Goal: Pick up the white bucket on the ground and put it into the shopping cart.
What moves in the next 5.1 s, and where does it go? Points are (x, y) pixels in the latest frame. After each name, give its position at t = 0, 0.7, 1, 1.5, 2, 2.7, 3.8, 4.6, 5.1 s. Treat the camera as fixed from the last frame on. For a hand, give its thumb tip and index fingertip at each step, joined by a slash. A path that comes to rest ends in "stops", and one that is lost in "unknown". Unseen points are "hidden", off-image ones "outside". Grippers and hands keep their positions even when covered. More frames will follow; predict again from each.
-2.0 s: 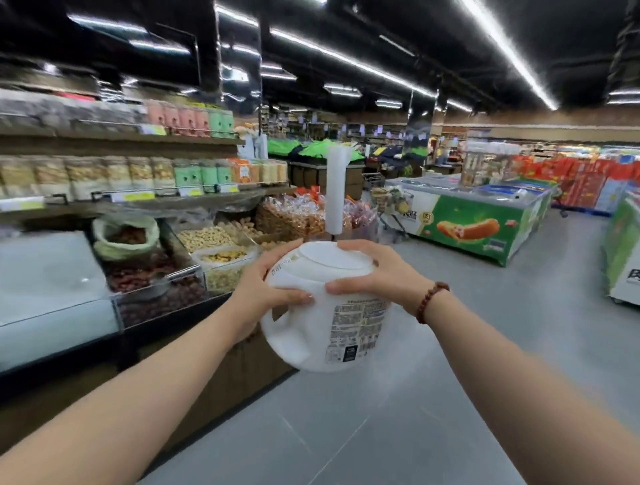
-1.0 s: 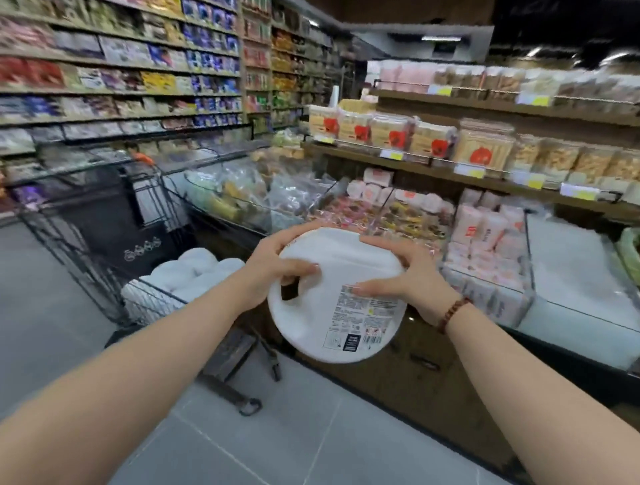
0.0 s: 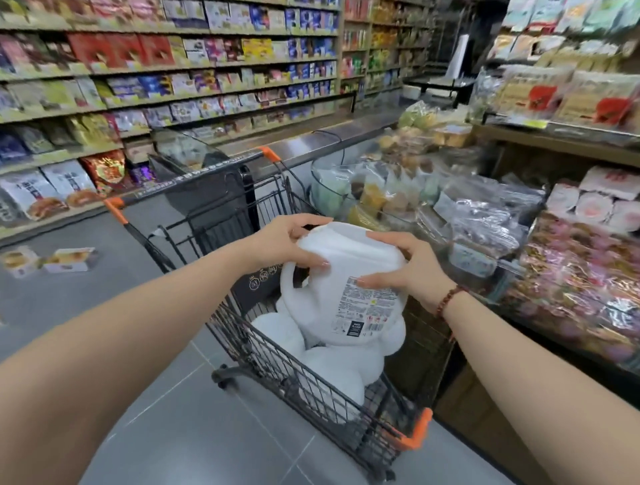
white plastic bucket: (343, 284) (320, 226) (315, 230) (314, 233) (317, 234) (315, 227) hidden hidden hidden
left hand: (326, 266)/(333, 223) (312, 236)/(321, 213) (304, 244)/(320, 222) (310, 253)/(319, 232) (311, 257)/(323, 233) (377, 246)/(391, 234) unknown
right hand: (360, 284)/(366, 237) (327, 244)/(340, 216) (317, 246)/(330, 223) (310, 250)/(325, 232) (313, 257)/(330, 236) (377, 263)/(400, 256) unknown

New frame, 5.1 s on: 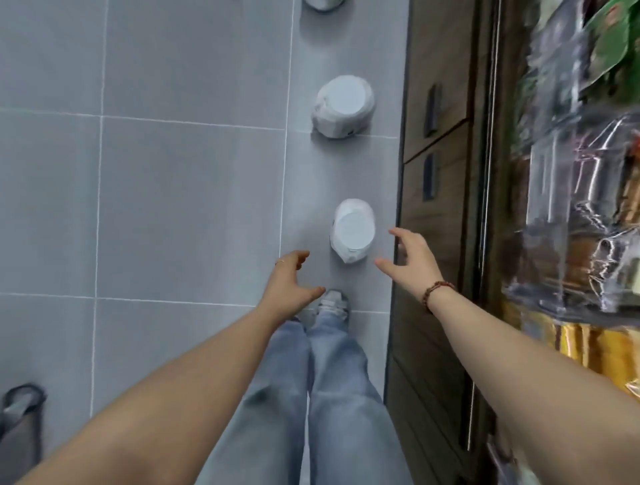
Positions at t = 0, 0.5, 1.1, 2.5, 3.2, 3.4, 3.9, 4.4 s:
white plastic bucket: (353, 230) (353, 230) (350, 223) (325, 202) hidden hidden hidden hidden
left hand: (323, 289)/(306, 253) (349, 269)/(334, 248) (368, 245)/(328, 229) (312, 225)/(322, 170) unknown
right hand: (375, 260)/(388, 230) (351, 229)/(360, 207) (341, 225)/(353, 201) (333, 231)/(339, 172) unknown

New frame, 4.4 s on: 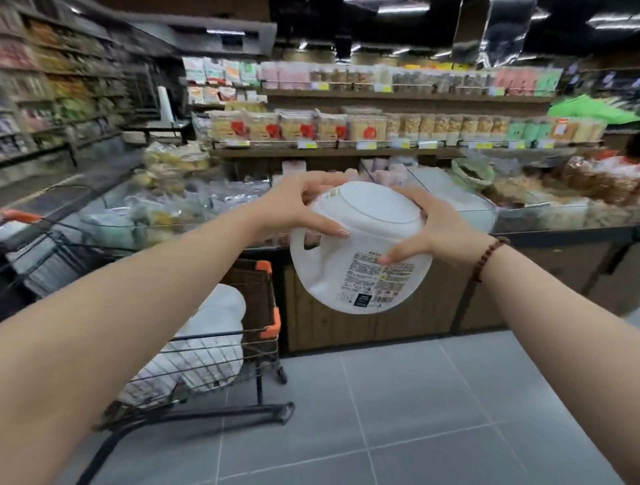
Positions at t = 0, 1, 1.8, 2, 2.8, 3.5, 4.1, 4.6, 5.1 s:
white plastic bucket: (361, 247) (145, 247) (108, 285) (108, 286) (122, 287) hidden hidden hidden hidden
left hand: (347, 233)/(353, 184) (134, 263)/(133, 241) (98, 303)/(107, 275) (97, 305)/(106, 278) (174, 263)/(178, 253) (404, 345)/(415, 334) (626, 444)/outside outside outside
right hand: (378, 260)/(384, 196) (160, 261)/(156, 233) (111, 305)/(132, 274) (112, 307)/(132, 275) (193, 269)/(204, 263) (437, 362)/(467, 354) outside outside outside

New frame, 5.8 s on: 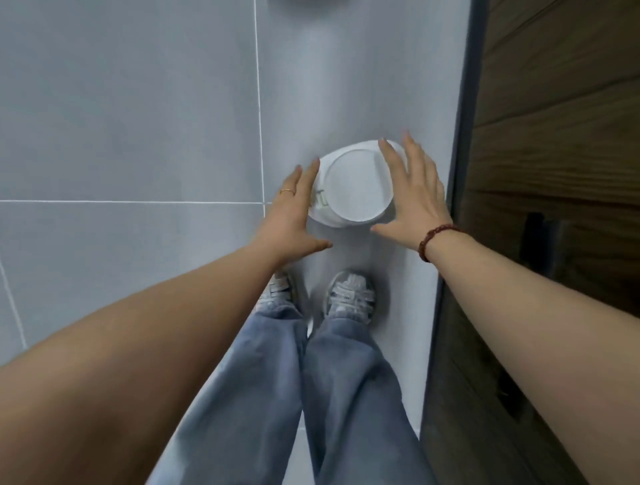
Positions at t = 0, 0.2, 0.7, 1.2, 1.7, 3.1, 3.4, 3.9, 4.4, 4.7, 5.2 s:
white plastic bucket: (355, 184) (355, 183) (350, 179) hidden hidden hidden hidden hidden hidden hidden outside
left hand: (333, 245)/(312, 160) (342, 232)/(319, 155) (338, 230)/(321, 145) unknown
right hand: (372, 225)/(383, 140) (369, 219)/(364, 140) (374, 223)/(364, 135) unknown

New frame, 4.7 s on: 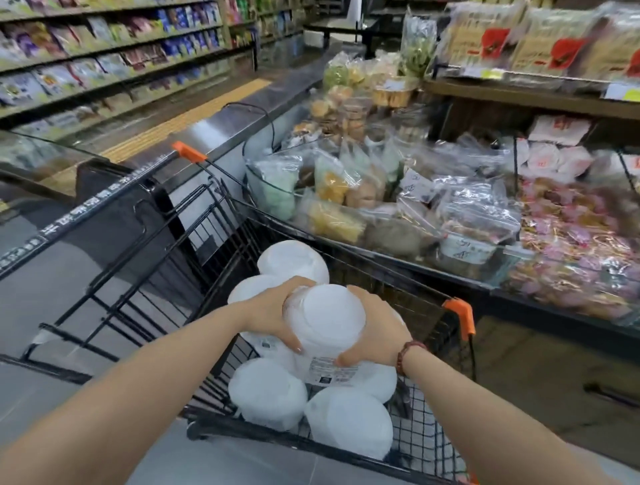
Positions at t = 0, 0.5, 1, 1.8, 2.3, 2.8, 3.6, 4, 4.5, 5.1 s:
white plastic bucket: (325, 332) (255, 360) (224, 351) (227, 361) hidden hidden hidden hidden hidden hidden
left hand: (303, 349)/(317, 286) (231, 380)/(256, 317) (203, 380)/(235, 316) (254, 344)/(271, 305) outside/(608, 472) unknown
right hand: (332, 359)/(345, 286) (265, 384)/(286, 314) (224, 382)/(258, 318) (262, 358)/(305, 318) outside unknown

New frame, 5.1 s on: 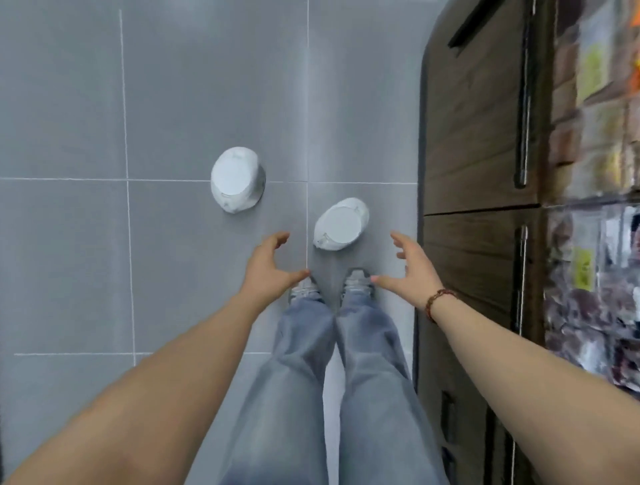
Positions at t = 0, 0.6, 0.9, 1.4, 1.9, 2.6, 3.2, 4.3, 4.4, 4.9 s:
white plastic bucket: (341, 224) (341, 224) (340, 222) (338, 208) (321, 136) hidden hidden hidden hidden hidden
left hand: (309, 270)/(287, 234) (330, 260)/(311, 226) (339, 247)/(315, 222) (337, 232)/(316, 205) (273, 182)/(266, 96) unknown
right hand: (370, 281)/(389, 235) (367, 244)/(346, 200) (360, 239)/(341, 201) (358, 227)/(341, 182) (381, 176)/(336, 45) unknown

